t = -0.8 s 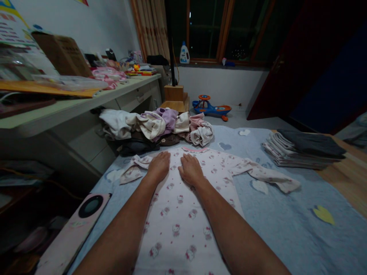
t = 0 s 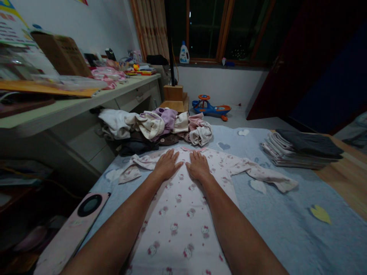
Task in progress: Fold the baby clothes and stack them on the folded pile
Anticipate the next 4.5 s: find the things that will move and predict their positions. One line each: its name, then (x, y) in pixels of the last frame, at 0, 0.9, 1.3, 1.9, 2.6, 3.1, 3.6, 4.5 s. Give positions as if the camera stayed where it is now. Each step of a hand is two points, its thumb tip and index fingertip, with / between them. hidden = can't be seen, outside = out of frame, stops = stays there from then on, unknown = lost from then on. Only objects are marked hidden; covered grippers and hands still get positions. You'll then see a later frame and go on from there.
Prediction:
pale pink patterned baby shirt: (185, 200) (186, 200) (188, 200) (187, 199) (194, 199) (194, 196) (193, 196) (193, 202)
left hand: (182, 162)/(178, 153) (173, 168)/(176, 164) (184, 184)/(180, 170) (179, 181)/(172, 168) (186, 191)/(186, 177) (183, 187)/(184, 175) (179, 187)/(183, 180) outside/(182, 256)
right hand: (186, 163)/(190, 153) (192, 158)/(189, 154) (192, 160)/(190, 158) (193, 174)/(191, 163) (205, 183)/(203, 175) (200, 189)/(202, 174) (203, 192)/(200, 181) (202, 240)/(198, 235)

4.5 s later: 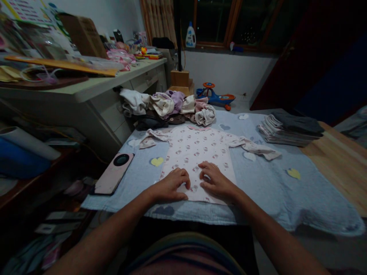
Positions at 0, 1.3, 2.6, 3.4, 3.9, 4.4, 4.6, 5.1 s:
left hand: (188, 200)/(190, 190) (172, 184)/(173, 183) (207, 207)/(211, 198) (209, 197)/(214, 201) (211, 200)/(221, 199) (212, 201)/(222, 201) stops
right hand: (203, 184)/(201, 181) (215, 183)/(212, 172) (224, 186)/(224, 188) (223, 185)/(222, 186) (221, 177)/(220, 179) (221, 173)/(219, 174) stops

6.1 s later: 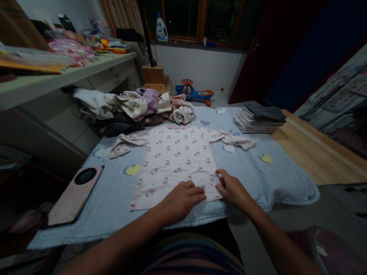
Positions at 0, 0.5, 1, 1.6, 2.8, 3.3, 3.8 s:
left hand: (197, 202)/(206, 199) (194, 206)/(207, 204) (181, 205)/(193, 201) (157, 197)/(165, 193) (169, 201)/(180, 189) (162, 193)/(172, 189) (154, 195)/(165, 182)
right hand: (219, 185)/(215, 174) (215, 187)/(213, 184) (209, 195)/(209, 198) (199, 196)/(196, 198) (179, 170)/(174, 157) (170, 169)/(162, 161) (162, 171)/(156, 160)

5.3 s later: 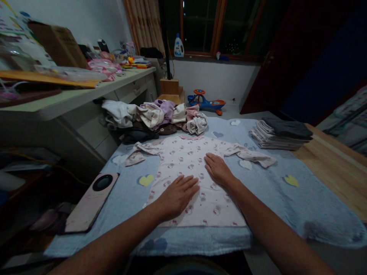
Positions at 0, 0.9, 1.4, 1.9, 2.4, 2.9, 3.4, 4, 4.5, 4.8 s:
left hand: (192, 198)/(200, 189) (197, 208)/(209, 202) (197, 207)/(205, 198) (184, 175)/(184, 163) (180, 174)/(179, 162) (188, 169)/(188, 160) (183, 155)/(181, 147) (190, 157)/(192, 152) (192, 159)/(190, 150) (187, 154)/(183, 147)
right hand: (206, 166)/(204, 159) (213, 167)/(211, 159) (213, 178)/(210, 169) (193, 176)/(192, 163) (186, 168)/(187, 155) (199, 157)/(200, 148) (198, 158)/(196, 150) (200, 157)/(197, 149) (202, 154)/(204, 145) (205, 152)/(211, 145)

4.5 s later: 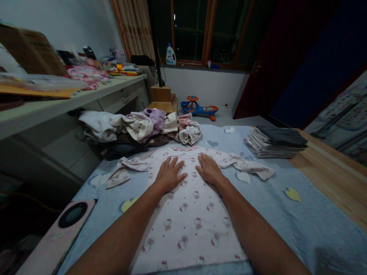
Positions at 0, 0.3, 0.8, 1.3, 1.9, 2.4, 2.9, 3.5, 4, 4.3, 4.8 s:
left hand: (185, 174)/(183, 163) (180, 169)/(175, 159) (178, 167)/(183, 162) (179, 168)/(179, 159) (175, 158)/(172, 150) (172, 159)/(175, 157) (176, 160)/(176, 152) (180, 163)/(179, 154) (176, 161)/(176, 155) stops
right hand: (196, 167)/(198, 157) (200, 165)/(205, 155) (188, 172)/(185, 162) (192, 159)/(192, 151) (192, 161)/(190, 156) (197, 158)/(200, 150) (189, 163)/(188, 155) (193, 159)/(195, 150) (192, 161)/(193, 152) (194, 159)/(198, 151) (216, 153)/(215, 149)

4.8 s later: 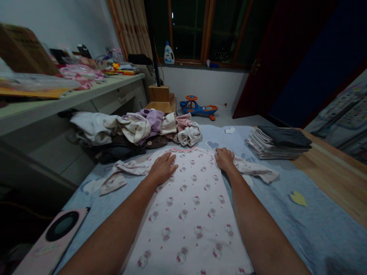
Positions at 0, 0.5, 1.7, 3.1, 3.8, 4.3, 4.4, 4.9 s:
left hand: (176, 166)/(175, 157) (187, 166)/(191, 159) (218, 172)/(208, 155) (199, 158)/(201, 152) (200, 161)/(195, 150) (179, 160)/(175, 153) (178, 158)/(173, 150) (171, 155)/(169, 154)
right hand: (217, 155)/(216, 151) (213, 152)/(214, 151) (225, 152)/(226, 153) (208, 159)/(205, 152) (205, 161)/(203, 152) (205, 160)/(203, 153) (205, 160)/(203, 153) (193, 165)/(191, 157)

